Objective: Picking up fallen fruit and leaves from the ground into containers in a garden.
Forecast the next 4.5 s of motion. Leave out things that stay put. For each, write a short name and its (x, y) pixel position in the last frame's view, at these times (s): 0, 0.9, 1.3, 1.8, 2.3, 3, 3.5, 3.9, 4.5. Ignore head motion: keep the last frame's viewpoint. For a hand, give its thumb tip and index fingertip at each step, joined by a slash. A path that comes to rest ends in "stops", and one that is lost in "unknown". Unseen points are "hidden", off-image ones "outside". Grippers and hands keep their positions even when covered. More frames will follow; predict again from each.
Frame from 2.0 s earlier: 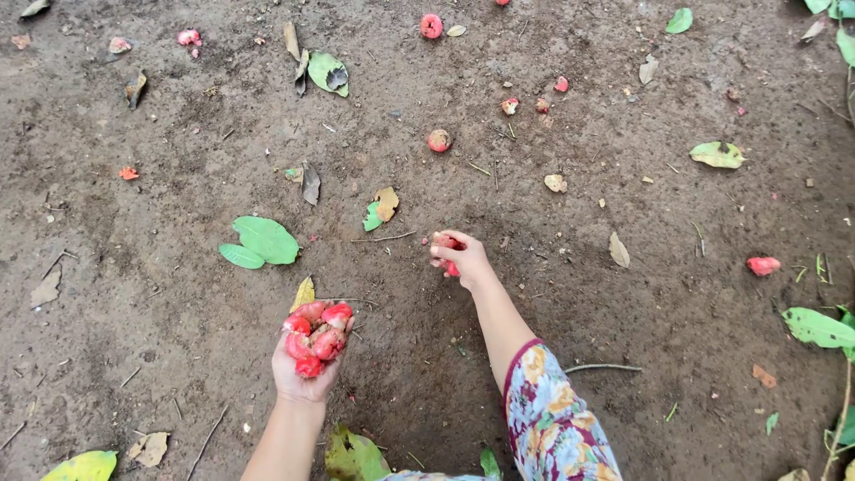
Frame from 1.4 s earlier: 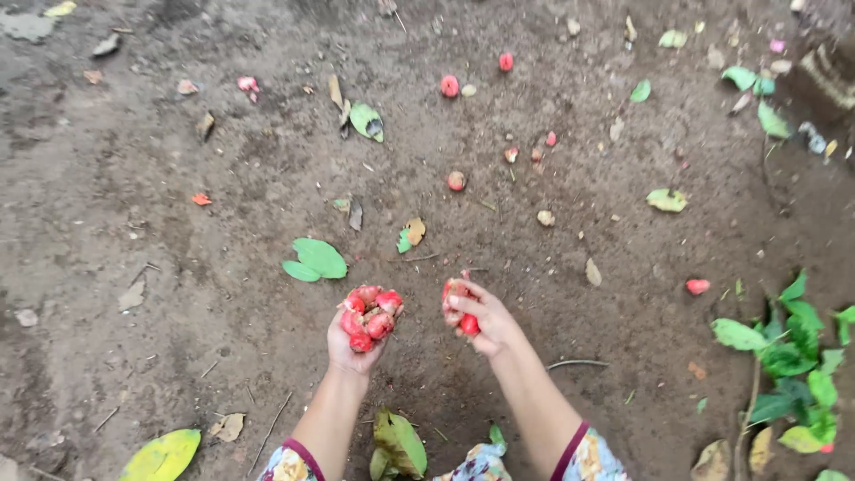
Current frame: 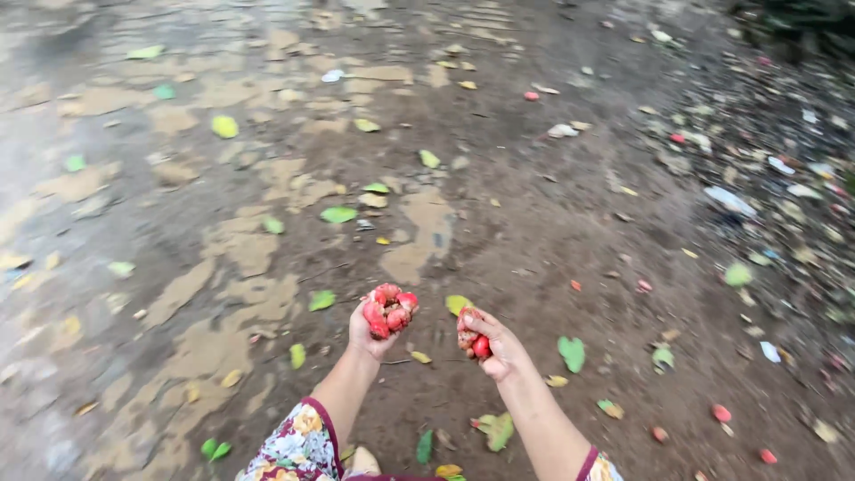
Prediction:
large handful of red rose apples: (389, 310) (18, 337) outside outside outside outside outside outside outside
small handful of red rose apples: (474, 337) (86, 257) outside outside outside outside outside outside outside
left hand: (368, 291)/(386, 285) outside outside outside outside outside outside outside outside
right hand: (467, 314)/(465, 312) (56, 249)/(65, 248) outside outside outside outside outside outside outside

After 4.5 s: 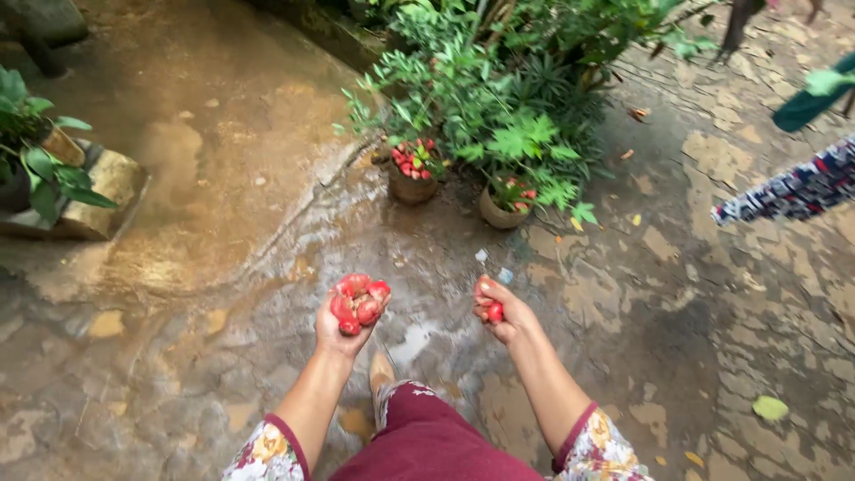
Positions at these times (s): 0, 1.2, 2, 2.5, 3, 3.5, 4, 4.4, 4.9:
large handful of red rose apples: (358, 302) (269, 51) outside outside (379, 51) (380, 62) (383, 62) (391, 64) (410, 65)
small handful of red rose apples: (490, 306) (316, 28) outside (396, 16) (424, 42) (445, 61) (445, 55) (438, 42) hidden
left hand: (334, 292)/(355, 282) (255, 40)/(272, 39) outside outside (379, 46)/(386, 49) (379, 56)/(387, 60) (382, 56)/(389, 60) (390, 58)/(396, 60) (409, 64)/(414, 65)
right hand: (482, 289)/(482, 284) (323, 43)/(326, 45) outside (403, 42)/(403, 44) (448, 80)/(444, 80) (454, 73)/(460, 76) (453, 72)/(461, 63) (404, 55)/(415, 56) (412, 59)/(417, 62)

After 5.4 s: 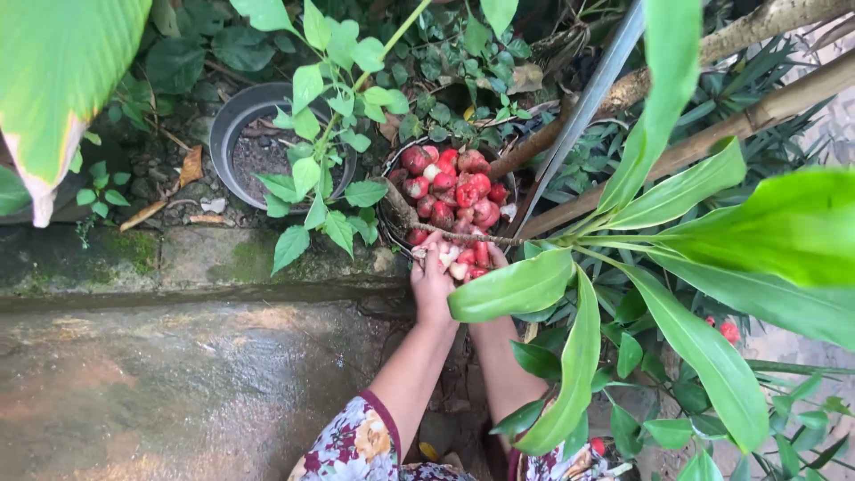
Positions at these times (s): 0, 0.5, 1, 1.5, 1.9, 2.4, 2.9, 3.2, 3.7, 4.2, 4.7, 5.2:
large handful of red rose apples: (454, 257) (441, 252) (429, 260) (393, 279) (385, 292) (368, 300) (356, 304) (369, 300) (422, 249) (446, 212) (455, 222) hidden
single red rose apple: hidden hidden (389, 249) (389, 249) (389, 249) (389, 249) (394, 253) (425, 252) hidden hidden hidden hidden
left hand: (432, 245)/(439, 232) (416, 248)/(427, 232) (410, 254)/(420, 241) (378, 272)/(390, 256) (372, 285)/(383, 269) (354, 292)/(368, 276) (342, 297)/(356, 281) (355, 292)/(367, 275) (406, 232)/(417, 221) (434, 201)/(429, 181) (406, 233)/(397, 208) (311, 391)/(313, 337)
right hand: (490, 243)/(476, 232) (491, 224)/(478, 212) (489, 237)/(489, 226) (475, 246)/(493, 232) (473, 249)/(502, 237) (428, 273)/(422, 251) (400, 274)/(390, 253) (422, 272)/(421, 257) (479, 236)/(487, 221) (515, 255)/(502, 240) (484, 267)/(477, 249) (501, 376)/(496, 356)

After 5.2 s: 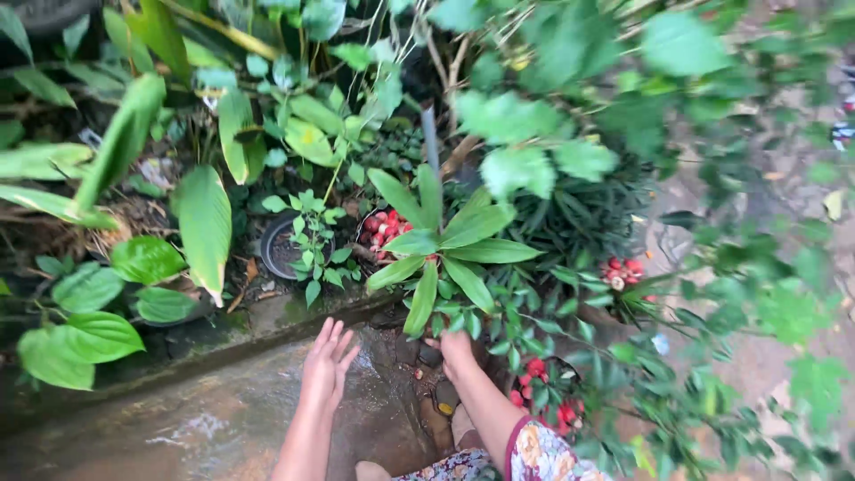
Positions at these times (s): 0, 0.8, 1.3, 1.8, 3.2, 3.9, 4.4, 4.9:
left hand: (334, 337)/(332, 319) (360, 475)/(376, 442) outside outside outside outside outside outside
right hand: (440, 320)/(439, 312) outside outside outside outside outside outside outside

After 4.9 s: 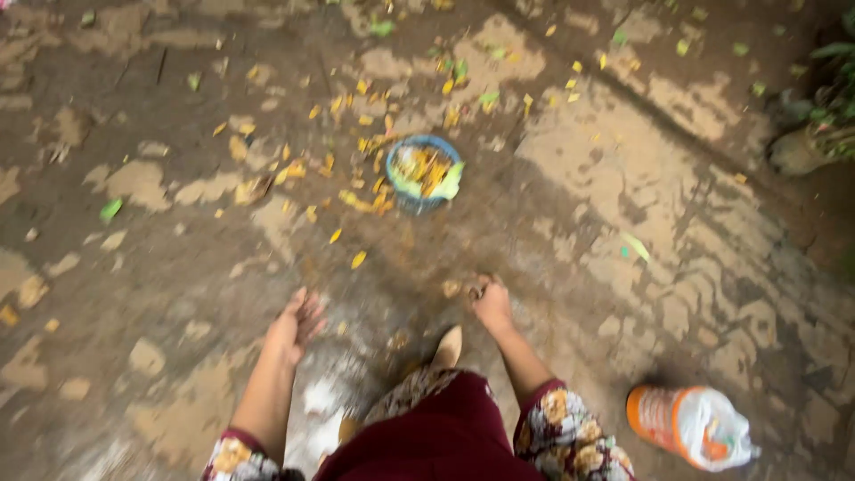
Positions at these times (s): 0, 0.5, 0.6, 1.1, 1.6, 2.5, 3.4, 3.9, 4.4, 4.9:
blue plastic waste basket: (422, 172) (422, 172) (422, 172) (422, 172) (422, 172) (422, 172) (417, 174) (405, 197) (407, 180) (404, 152)
left hand: (299, 296)/(308, 291) (383, 216)/(386, 211) (382, 202)/(384, 201) (409, 105)/(408, 108) (440, 92)/(434, 96) (480, 142)/(472, 150) (450, 166)/(450, 166) (441, 188)/(441, 188) (446, 179)/(447, 179) (443, 162)/(446, 160)
right hand: (472, 286)/(471, 269) (530, 185)/(529, 172) (527, 169)/(526, 154) (526, 76)/(521, 65) (506, 49)/(499, 41) (488, 95)/(481, 87) (455, 129)/(441, 110) (446, 106)/(445, 104) (455, 97)/(450, 88) (474, 104)/(479, 88)

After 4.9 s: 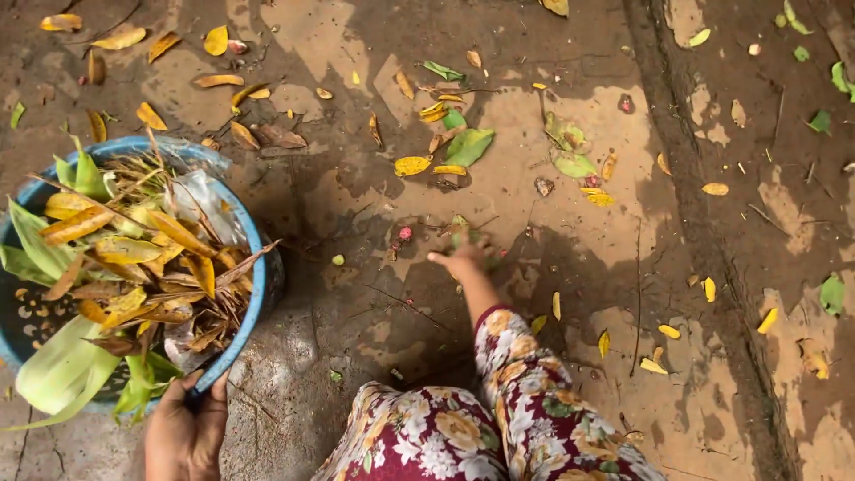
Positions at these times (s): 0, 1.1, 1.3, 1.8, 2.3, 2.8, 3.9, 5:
blue plastic waste basket: (130, 274) (140, 274) (141, 273) (144, 268) (150, 290) (142, 282) (140, 277) (138, 298)
oval green leaf: (465, 242) (164, 280) (165, 271) (166, 267) (167, 283) (166, 286) hidden hidden
tiny pink fruit: (405, 234) (405, 227) (352, 232) (219, 246) hidden hidden hidden hidden
broad green leaf: (469, 147) (469, 147) (469, 147) (469, 147) (480, 142) hidden (193, 263) (194, 287)
left hand: (179, 375)/(191, 377) (212, 361)/(219, 360) (211, 355)/(219, 353) (222, 336)/(229, 334) (215, 358)/(225, 353) (217, 365)/(229, 361) (220, 351)/(227, 347) (225, 366)/(232, 369)
right hand: (426, 255)/(469, 227) (393, 262)/(390, 223) (398, 263)/(391, 257) (300, 223)/(267, 192) (445, 186)/(432, 130) (436, 174)/(428, 164) (403, 166)/(400, 163) (437, 143)/(433, 140)

